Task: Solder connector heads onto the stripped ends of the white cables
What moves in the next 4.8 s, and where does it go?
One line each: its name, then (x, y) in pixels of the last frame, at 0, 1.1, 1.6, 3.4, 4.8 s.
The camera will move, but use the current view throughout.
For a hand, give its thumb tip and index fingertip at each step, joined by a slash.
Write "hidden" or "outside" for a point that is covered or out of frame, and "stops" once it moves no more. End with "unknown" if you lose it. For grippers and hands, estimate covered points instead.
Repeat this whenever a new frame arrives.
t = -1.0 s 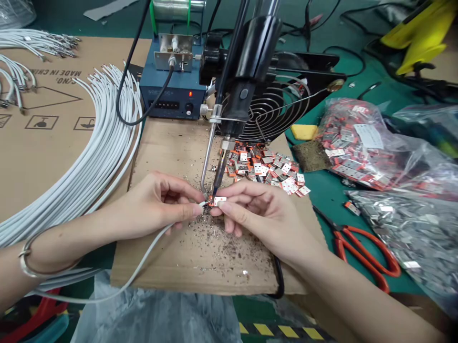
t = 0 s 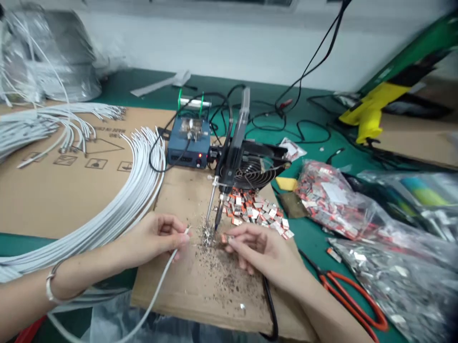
left hand: (194, 239)/(184, 239) (198, 112)/(183, 119) (201, 115)/(185, 122) (198, 114)/(194, 115) (195, 120)/(189, 123)
right hand: (225, 239)/(225, 240) (212, 130)/(208, 132) (207, 130)/(206, 135) (195, 141)/(204, 134) (195, 141)/(203, 135)

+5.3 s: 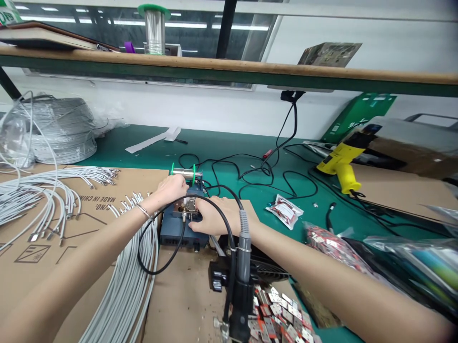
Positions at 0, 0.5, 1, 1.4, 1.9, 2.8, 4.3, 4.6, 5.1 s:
left hand: (188, 189)/(183, 189) (190, 183)/(184, 181) (190, 189)/(186, 186) (191, 182)/(187, 178) (189, 185)/(183, 185) (189, 188)/(183, 190) unknown
right hand: (191, 222)/(195, 212) (190, 223)/(194, 212) (190, 222)/(191, 211) (189, 223)/(194, 210) (190, 221)/(200, 210) (201, 213)/(201, 211) (202, 210)/(203, 216) stops

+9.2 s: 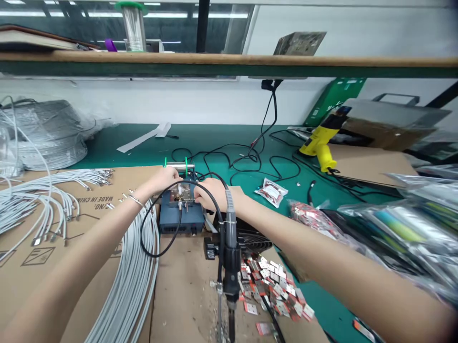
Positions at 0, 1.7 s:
left hand: (184, 180)/(177, 183) (180, 115)/(175, 121)
right hand: (198, 198)/(197, 200) (187, 205)/(191, 200)

